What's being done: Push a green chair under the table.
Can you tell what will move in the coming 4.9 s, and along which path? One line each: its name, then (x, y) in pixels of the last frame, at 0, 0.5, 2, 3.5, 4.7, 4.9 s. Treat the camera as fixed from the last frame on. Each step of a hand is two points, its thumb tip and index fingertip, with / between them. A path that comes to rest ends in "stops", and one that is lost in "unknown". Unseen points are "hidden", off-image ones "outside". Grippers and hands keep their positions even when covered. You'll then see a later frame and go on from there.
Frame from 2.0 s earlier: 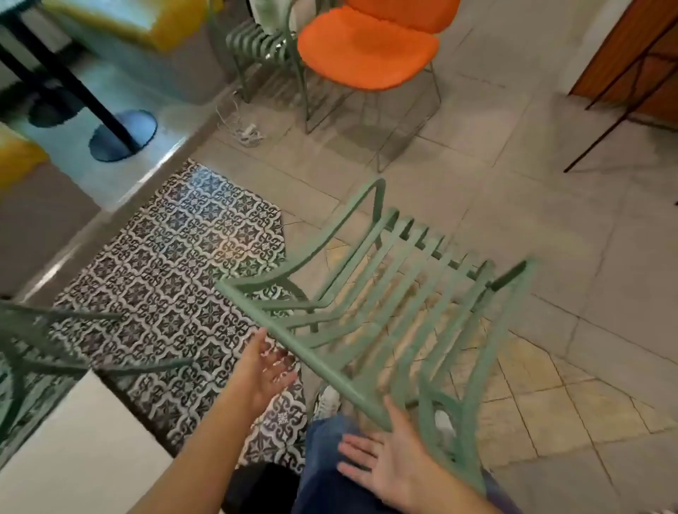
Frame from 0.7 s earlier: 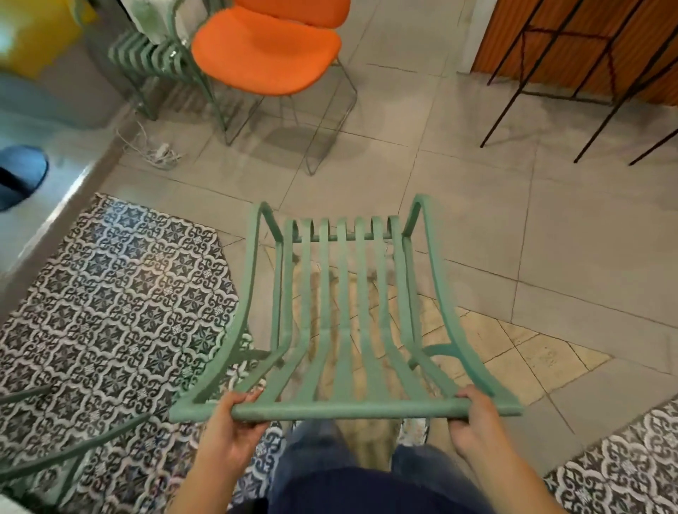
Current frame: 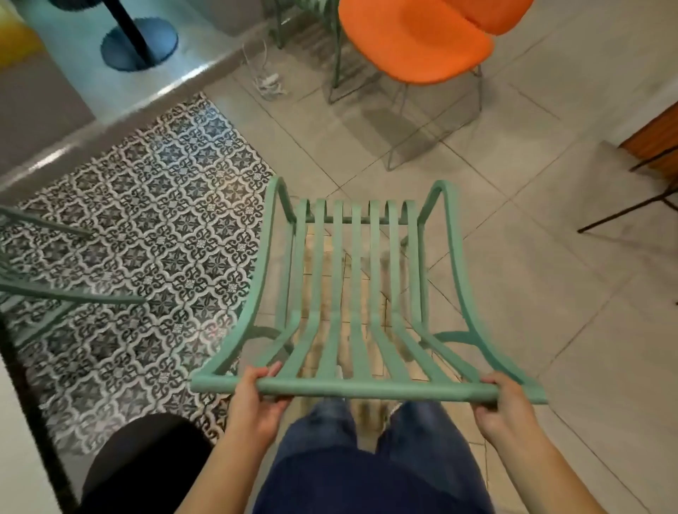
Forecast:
green slatted armchair: (355, 307) (405, 270) (345, 228) (325, 261) (241, 365) (215, 384)
left hand: (274, 370)/(280, 361) (352, 363)/(356, 353) (412, 284)/(397, 288) (411, 254)/(393, 271) (325, 373)/(311, 385) (306, 394)/(300, 408)
right hand: (476, 378)/(488, 371) (518, 284)/(521, 274) (379, 139)/(369, 136) (342, 175)/(322, 203) (271, 285)/(245, 272) (248, 306)/(225, 292)

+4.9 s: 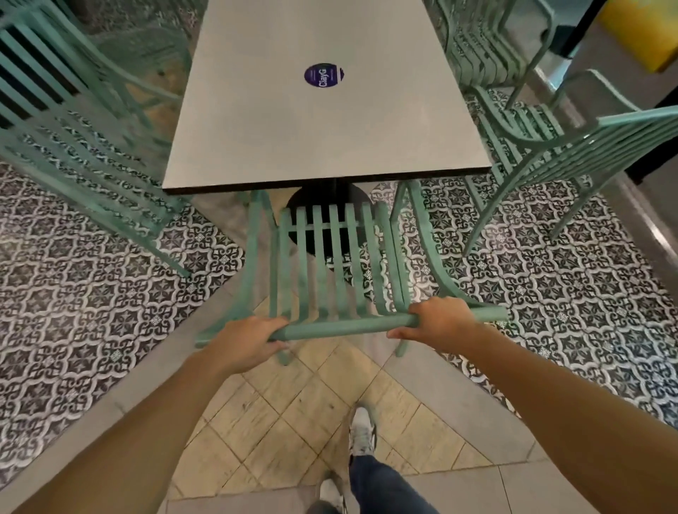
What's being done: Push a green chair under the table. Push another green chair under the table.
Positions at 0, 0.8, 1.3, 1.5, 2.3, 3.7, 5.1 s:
green slatted armchair: (339, 281) (322, 231) (318, 231) (330, 259) stops
green slatted armchair: (553, 150) (553, 150) (553, 150) (553, 150) (553, 150) (563, 135) (535, 152)
left hand: (291, 341)/(287, 330) (280, 278)/(282, 269) (274, 258)/(263, 249) (213, 260)/(202, 273) (290, 237)/(278, 223) outside/(670, 96) outside/(662, 105)
right hand: (387, 335)/(415, 322) (364, 266)/(392, 263) (363, 252)/(380, 223) (451, 226)/(494, 223) (482, 246)/(498, 244) outside outside

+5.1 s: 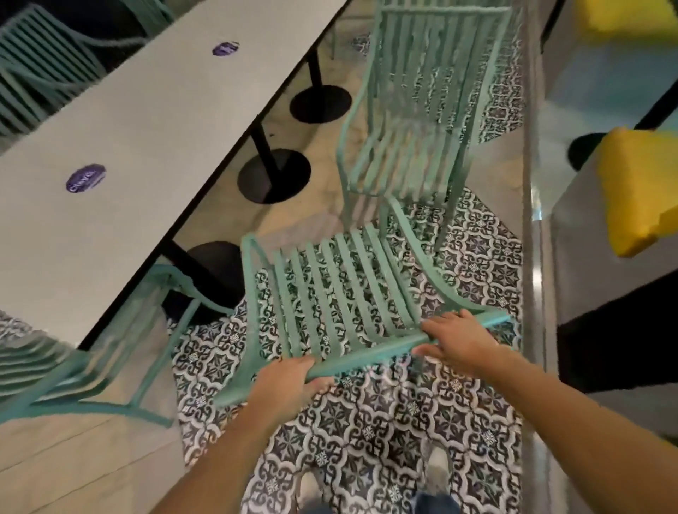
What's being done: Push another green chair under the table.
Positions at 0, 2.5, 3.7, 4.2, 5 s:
green slatted armchair: (344, 313) (316, 239) (299, 229) (297, 233) (299, 238)
left hand: (336, 377)/(329, 359) (326, 270)/(325, 274) (309, 242)/(311, 250) (306, 248)/(310, 244) (304, 255)/(308, 255)
right hand: (412, 350)/(414, 336) (387, 143)/(383, 144) (358, 124)/(357, 127) (356, 126)/(353, 133) (361, 131)/(359, 134)

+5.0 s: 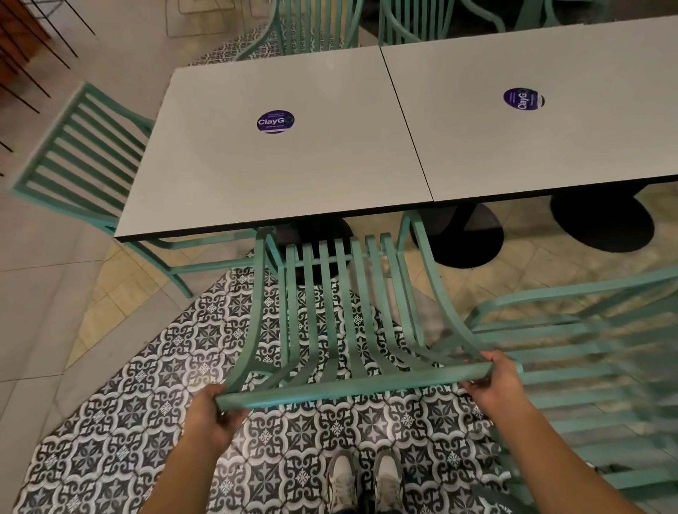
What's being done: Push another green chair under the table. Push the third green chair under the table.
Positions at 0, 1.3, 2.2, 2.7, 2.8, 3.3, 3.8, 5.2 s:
green slatted armchair: (344, 323) (375, 302) stops
green slatted armchair: (604, 387) (604, 387) (604, 387) (604, 387) (604, 387) (617, 389) (609, 401) (647, 406)
left hand: (230, 388)/(240, 389) outside outside outside outside outside outside outside
right hand: (478, 354)/(472, 353) outside outside outside outside outside outside outside

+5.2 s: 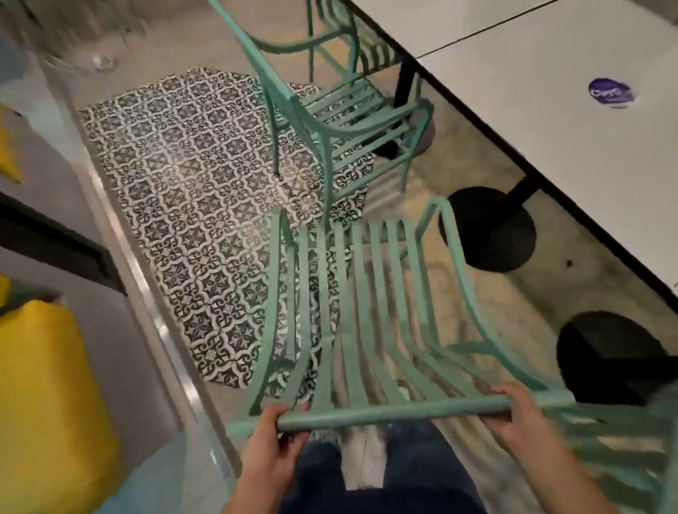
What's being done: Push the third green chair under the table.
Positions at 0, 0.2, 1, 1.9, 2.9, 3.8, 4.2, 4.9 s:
green slatted armchair: (366, 334) (370, 339) (367, 324) (355, 295) (375, 269) (433, 221) (441, 214) (451, 213)
left hand: (289, 407)/(290, 406) (279, 392)/(286, 390) (266, 285)/(265, 287) (253, 205)/(241, 198) (280, 232)/(288, 223) (370, 168)/(362, 172) (391, 161)/(386, 162) (412, 147)/(404, 155)
right hand: (485, 388)/(489, 380) (486, 426)/(491, 415) (397, 429)/(402, 424) (364, 394)/(393, 445) (351, 341)/(379, 359) (444, 251)/(466, 267) (465, 249)/(480, 266) (487, 243)/(499, 258)

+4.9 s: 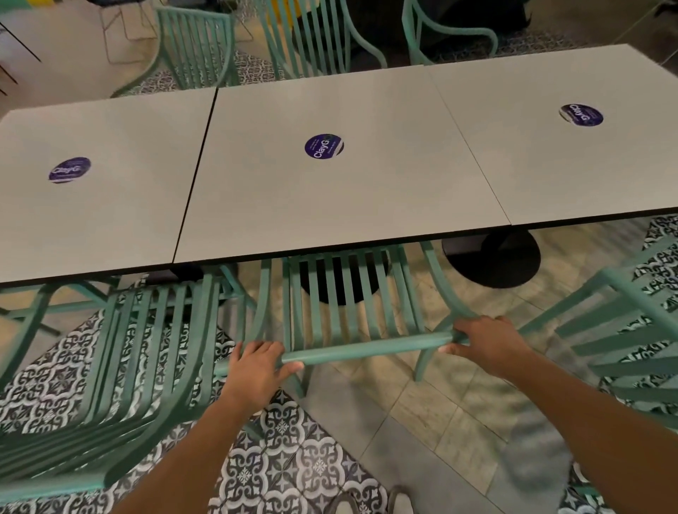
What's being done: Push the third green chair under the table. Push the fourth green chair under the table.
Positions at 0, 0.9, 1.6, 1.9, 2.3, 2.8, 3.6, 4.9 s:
green slatted armchair: (344, 313) (345, 313) (348, 305) (460, 287) stops
green slatted armchair: (627, 339) (627, 339) (627, 339) (627, 339) (627, 339) (647, 376) (646, 380) (628, 362)
left hand: (299, 359)/(286, 353) (300, 360)/(286, 355) (318, 338)/(307, 331) (466, 360)/(445, 351) outside/(660, 399) (667, 292)/(639, 312) outside outside
right hand: (439, 345)/(455, 339) (442, 344)/(452, 333) (440, 354)/(451, 335) (568, 413)/(577, 413) outside outside outside outside

